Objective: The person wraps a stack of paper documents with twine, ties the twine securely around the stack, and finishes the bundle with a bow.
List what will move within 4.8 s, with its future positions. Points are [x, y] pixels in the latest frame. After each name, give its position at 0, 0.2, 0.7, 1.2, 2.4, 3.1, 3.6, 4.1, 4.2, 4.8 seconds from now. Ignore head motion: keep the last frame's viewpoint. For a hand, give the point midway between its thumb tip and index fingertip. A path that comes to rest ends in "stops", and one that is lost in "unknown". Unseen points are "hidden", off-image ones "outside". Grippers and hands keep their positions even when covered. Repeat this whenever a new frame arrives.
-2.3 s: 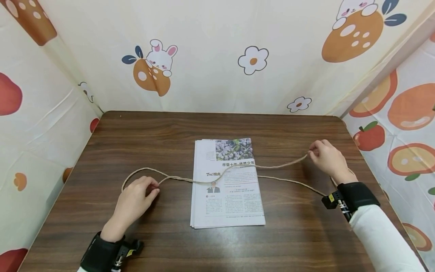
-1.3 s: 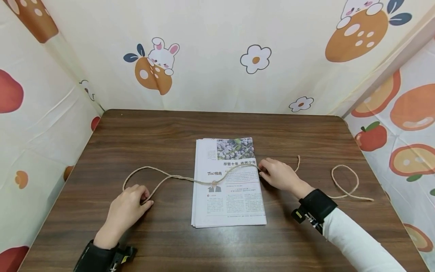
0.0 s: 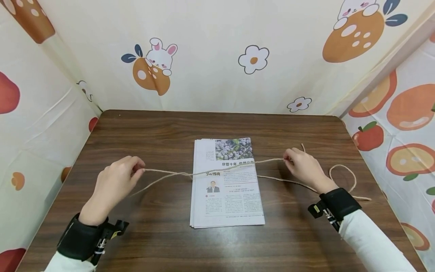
tan twine: [223, 168] [223, 167] [224, 173] [223, 171] [225, 180] stops
left hand: [142, 171] [143, 175] [147, 173] [149, 174] [157, 170] [165, 177] [171, 179] [177, 182] [177, 182] [182, 183]
right hand: [287, 161] [293, 159] [297, 158] [304, 154] [319, 155] [345, 177] [340, 191] [337, 187] [336, 183] [324, 167]

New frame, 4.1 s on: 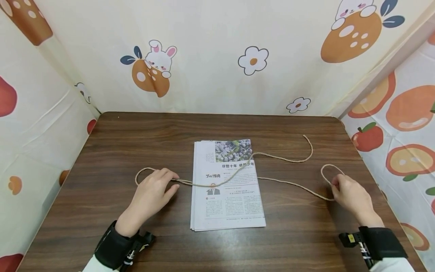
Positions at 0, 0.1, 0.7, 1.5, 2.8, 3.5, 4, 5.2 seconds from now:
tan twine: [224, 182] [224, 182] [225, 182] [224, 184] [219, 185] [221, 184] [221, 184] [218, 155]
left hand: [177, 185] [178, 185] [183, 186] [186, 191] [188, 192] [198, 188] [203, 188] [195, 158]
right hand: [337, 188] [336, 184] [324, 169] [259, 146] [199, 161] [226, 162] [229, 173] [212, 175]

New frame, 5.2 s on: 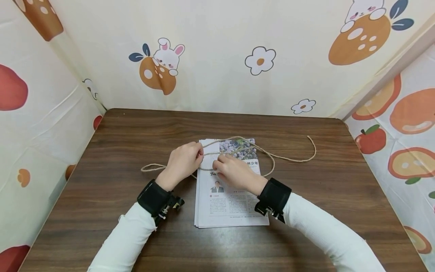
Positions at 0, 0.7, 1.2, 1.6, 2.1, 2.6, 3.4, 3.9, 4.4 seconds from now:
tan twine: [223, 153] [223, 149] [223, 153] [225, 161] [228, 174] [232, 178] stops
left hand: [200, 156] [196, 152] [199, 157] [203, 165] [205, 175] [207, 190] [207, 192] [205, 189] [192, 187]
right hand: [216, 172] [214, 174] [215, 183] [216, 199] [215, 221] [214, 223] [275, 156] [276, 158] [281, 156]

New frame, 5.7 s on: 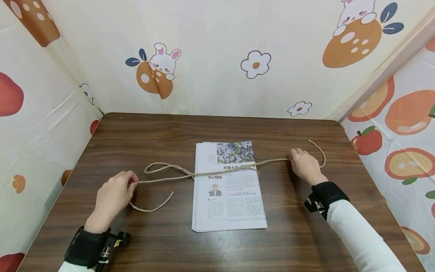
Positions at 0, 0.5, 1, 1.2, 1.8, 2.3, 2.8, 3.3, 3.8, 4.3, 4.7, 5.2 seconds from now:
left hand: [134, 185] [124, 185] [152, 181] [169, 179] [187, 178] [184, 180] [172, 180] [165, 180] [162, 179] [161, 176] stops
right hand: [294, 160] [299, 161] [282, 158] [269, 159] [259, 165] [265, 162] [272, 164] [282, 165] [294, 167] [299, 166] [306, 167] [305, 167]

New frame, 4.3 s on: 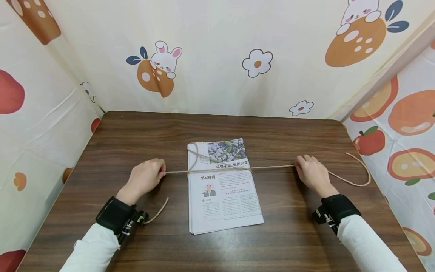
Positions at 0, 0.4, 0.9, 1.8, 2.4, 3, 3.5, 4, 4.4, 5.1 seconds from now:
left hand: [161, 175] [159, 173] [160, 174] [181, 154] [186, 150] [185, 146] [187, 140] [190, 143] [191, 158] [179, 178]
right hand: [300, 166] [307, 167] [306, 168] [268, 166] [264, 168] [262, 171] stops

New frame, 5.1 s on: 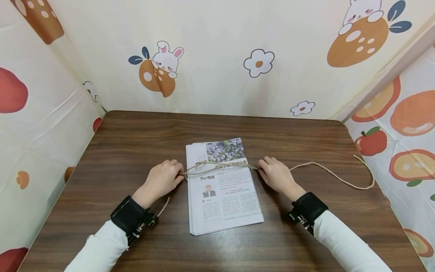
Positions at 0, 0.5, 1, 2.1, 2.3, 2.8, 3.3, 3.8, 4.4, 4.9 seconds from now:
tan twine: [223, 165] [221, 170] [218, 172] [219, 173] [219, 173] [218, 174] [218, 173] [222, 175] [223, 170] [229, 174]
stack of newspapers: [222, 185] [222, 185] [216, 186] [216, 186] [216, 186] [216, 186] [216, 186] [220, 183] [225, 181] [232, 179]
left hand: [181, 177] [168, 178] [160, 182] [159, 182] [160, 183] [170, 188] [182, 190] [187, 184] [194, 171] [187, 174]
right hand: [260, 171] [262, 169] [276, 167] [307, 169] [308, 169] [287, 166] [257, 171] [253, 160] [255, 162] [267, 165]

